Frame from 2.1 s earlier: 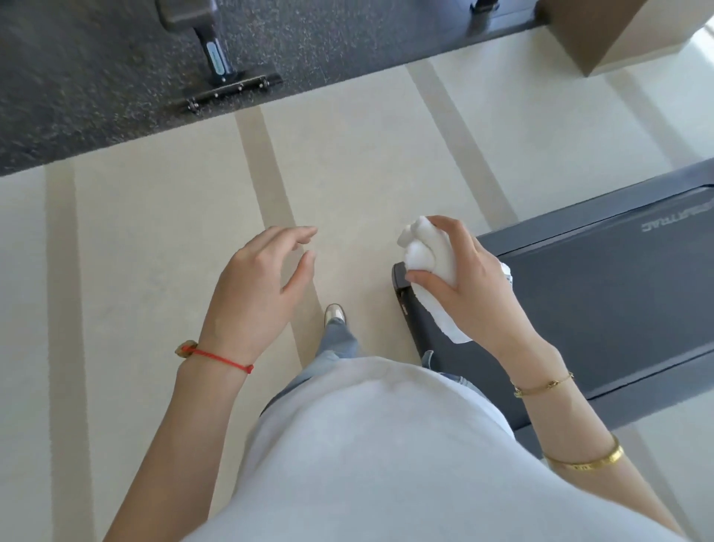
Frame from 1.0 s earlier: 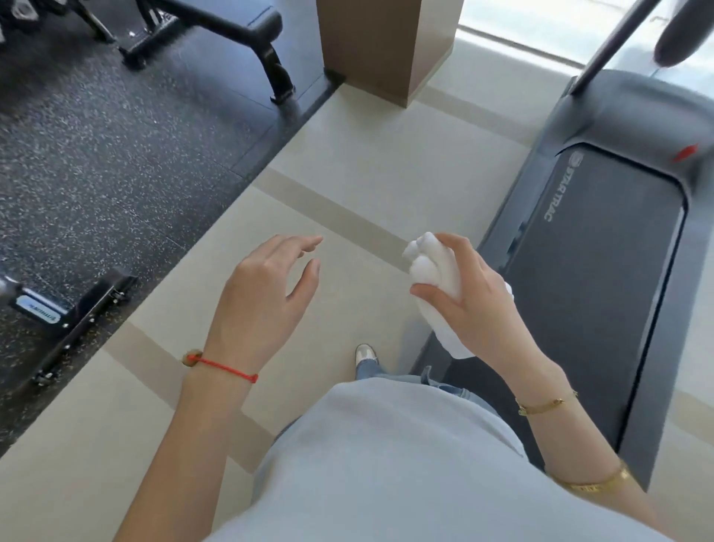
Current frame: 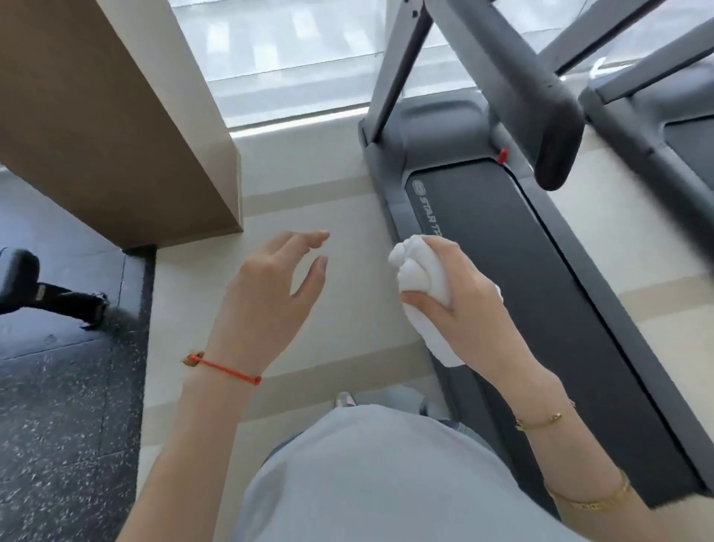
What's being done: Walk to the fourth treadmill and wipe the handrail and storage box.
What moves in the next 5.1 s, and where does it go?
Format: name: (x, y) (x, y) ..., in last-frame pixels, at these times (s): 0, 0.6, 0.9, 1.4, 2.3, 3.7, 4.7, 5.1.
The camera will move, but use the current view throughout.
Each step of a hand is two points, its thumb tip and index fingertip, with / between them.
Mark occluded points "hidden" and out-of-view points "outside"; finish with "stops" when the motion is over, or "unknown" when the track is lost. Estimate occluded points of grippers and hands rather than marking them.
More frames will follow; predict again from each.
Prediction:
white cleaning cloth: (431, 291) (461, 159) (511, 62) (540, 88) (524, 61) (550, 94) (550, 108) (543, 95)
left hand: (319, 258)/(322, 236) (398, 116)/(411, 106) (446, 51)/(458, 43) (502, 24)/(517, 17) (505, 13)/(516, 19) (508, 60)/(525, 51) (510, 59)/(525, 52) (510, 40)/(524, 37)
right hand: (404, 290)/(415, 243) (441, 150)/(465, 119) (494, 58)/(534, 19) (548, 58)/(577, 48) (535, 29)/(530, 58) (558, 69)/(570, 76) (568, 69)/(570, 90) (547, 58)/(556, 79)

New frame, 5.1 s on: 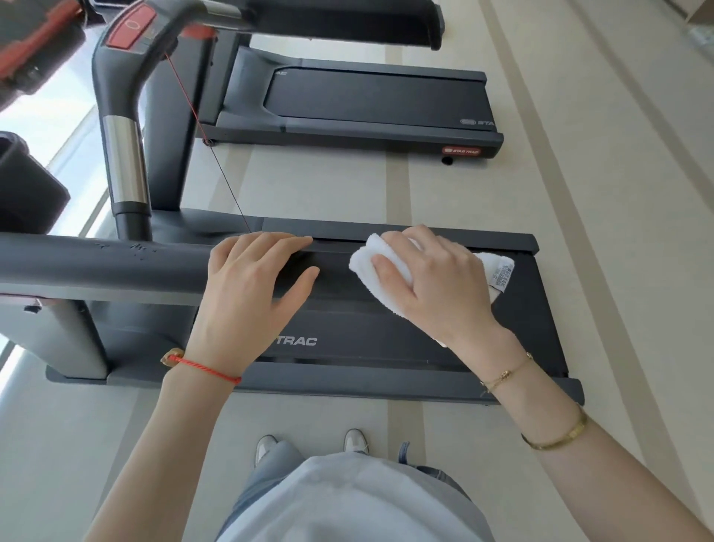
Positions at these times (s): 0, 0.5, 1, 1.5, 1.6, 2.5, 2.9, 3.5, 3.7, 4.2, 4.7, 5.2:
white cleaning cloth: (418, 279) (298, 268) (254, 267) (164, 259) (167, 261) (241, 269) (199, 269) (180, 265) (243, 272) (391, 282) (462, 291) (459, 287)
left hand: (310, 268)/(305, 243) (187, 264)/(193, 243) (130, 247)/(139, 224) (36, 245)/(50, 226) (32, 250)/(42, 228) (46, 262)/(46, 236) (55, 259)/(61, 236) (74, 261)/(81, 239) (112, 259)/(120, 240) (289, 264)/(291, 249) (367, 270)/(365, 257) (371, 268)/(370, 257)
right hand: (383, 253)/(385, 246) (242, 253)/(254, 225) (195, 246)/(233, 241) (107, 228)/(147, 234) (111, 235)/(148, 232) (208, 225)/(225, 243) (155, 231)/(185, 240) (135, 230)/(166, 241) (209, 231)/(227, 244) (361, 242)/(365, 251) (460, 249)/(445, 254) (429, 243)/(435, 273)

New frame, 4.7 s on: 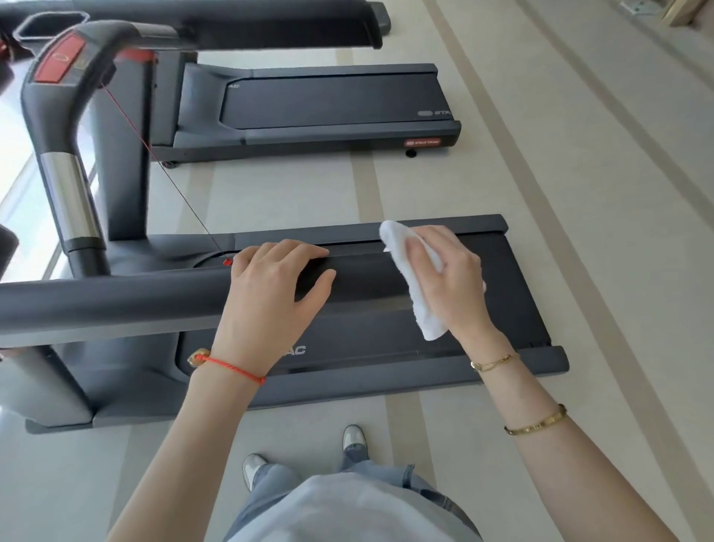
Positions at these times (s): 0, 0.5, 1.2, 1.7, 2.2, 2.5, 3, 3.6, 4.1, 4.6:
white cleaning cloth: (422, 277) (419, 273) (368, 274) (250, 278) (90, 291) (23, 295) outside outside outside outside
left hand: (326, 270)/(323, 258) (330, 268)/(329, 257) (265, 277)/(262, 261) (145, 286)/(147, 265) outside outside outside outside outside outside
right hand: (414, 237)/(401, 244) (384, 236)/(395, 263) (321, 252)/(335, 248) (193, 267)/(218, 254) (16, 276)/(64, 263) outside outside outside outside outside

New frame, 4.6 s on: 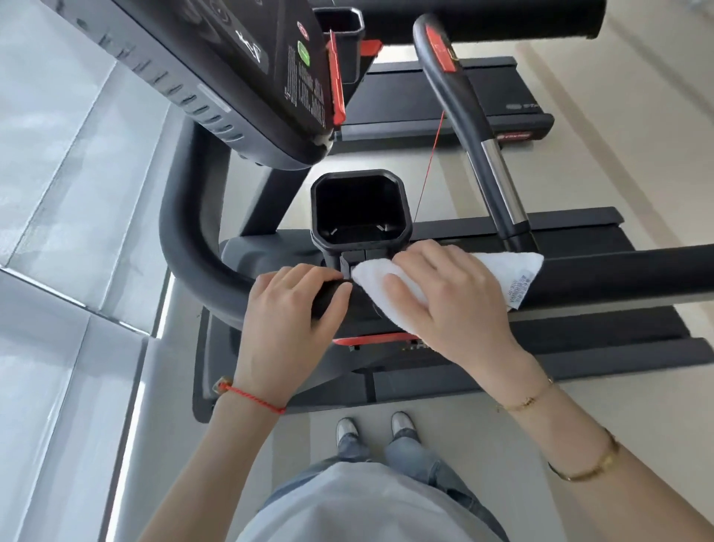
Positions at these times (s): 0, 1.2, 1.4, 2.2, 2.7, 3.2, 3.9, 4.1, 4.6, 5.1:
white cleaning cloth: (441, 291) (593, 275) (645, 272) (702, 269) outside outside (660, 270) (592, 275) (468, 281) (424, 203)
left hand: (342, 282)/(341, 284) (490, 266)/(484, 269) (519, 264)/(513, 265) (617, 256)/(613, 258) outside/(712, 248) outside (579, 271)/(578, 271) (513, 278)/(514, 271) (387, 271)/(390, 256) (320, 215)/(311, 195)
right hand: (398, 267)/(406, 271) (559, 263)/(548, 249) (610, 253)/(595, 251) (673, 236)/(659, 257) outside outside (622, 254)/(602, 245) (547, 261)/(536, 249) (420, 261)/(421, 260) (404, 162)/(412, 174)

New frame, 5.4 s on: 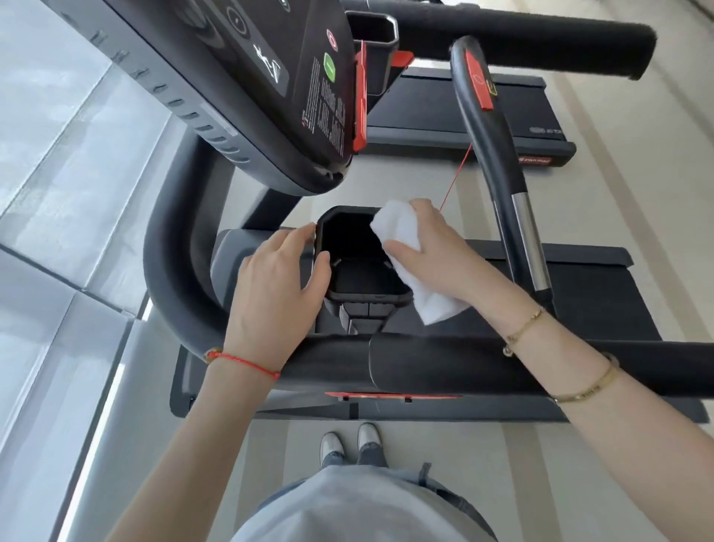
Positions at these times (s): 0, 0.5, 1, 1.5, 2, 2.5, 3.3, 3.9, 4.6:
white cleaning cloth: (415, 259) (411, 238) (407, 240) (412, 272) (412, 274) (375, 229) (380, 232) (404, 246) (405, 241)
left hand: (322, 255)/(314, 229) (320, 254)/(313, 225) (323, 253)/(315, 222) (322, 254)/(314, 225) (322, 255)/(318, 224) (321, 254)/(315, 223) (332, 235)/(329, 212) (331, 232)/(332, 202) (333, 234)/(336, 200)
right hand: (387, 239)/(403, 210) (377, 220)/(387, 216) (378, 221)/(383, 208) (392, 252)/(410, 229) (389, 257)/(409, 234) (349, 231)/(358, 213) (369, 233)/(359, 194) (386, 228)/(395, 206) (383, 221)/(392, 210)

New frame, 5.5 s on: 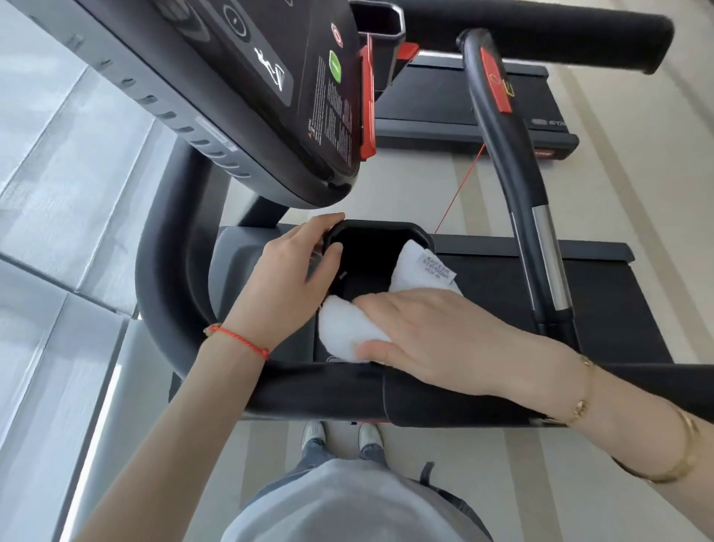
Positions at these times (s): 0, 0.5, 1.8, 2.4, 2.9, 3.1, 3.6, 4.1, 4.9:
white cleaning cloth: (385, 311) (373, 314) (400, 268) (416, 260) (424, 243) (440, 237) (395, 238) (382, 236) (425, 275)
right hand: (352, 342)/(365, 321) (328, 332)/(373, 324) (393, 267)/(406, 220) (409, 258)/(416, 216) (415, 231)/(432, 223) (439, 217)/(452, 203) (375, 230)/(365, 196) (360, 242)/(370, 214) (402, 272)/(427, 226)

